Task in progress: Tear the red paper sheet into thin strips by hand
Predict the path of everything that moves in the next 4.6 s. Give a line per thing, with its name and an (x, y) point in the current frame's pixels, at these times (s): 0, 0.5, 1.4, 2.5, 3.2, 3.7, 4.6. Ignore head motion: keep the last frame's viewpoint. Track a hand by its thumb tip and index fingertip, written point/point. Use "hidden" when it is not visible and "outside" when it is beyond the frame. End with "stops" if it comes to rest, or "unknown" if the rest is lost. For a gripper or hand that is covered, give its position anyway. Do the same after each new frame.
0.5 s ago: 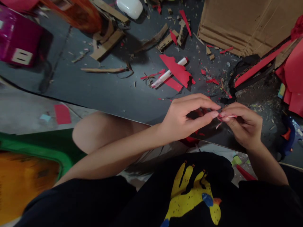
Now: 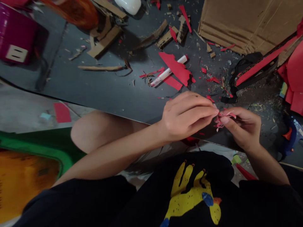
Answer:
small shredded red paper piece: (222, 119) (221, 116) (220, 118) (217, 119) (218, 119) (219, 115) (211, 110)
left hand: (216, 114)/(217, 113) (217, 118)/(221, 119) (217, 119)/(222, 118) (213, 112)/(214, 115) (215, 113)/(213, 116) (211, 112)/(211, 112) (208, 104)/(211, 106)
right hand: (218, 121)/(216, 117) (215, 123)/(220, 115) (214, 124)/(219, 115) (214, 121)/(211, 118) (213, 120)/(212, 117) (215, 116)/(213, 113) outside

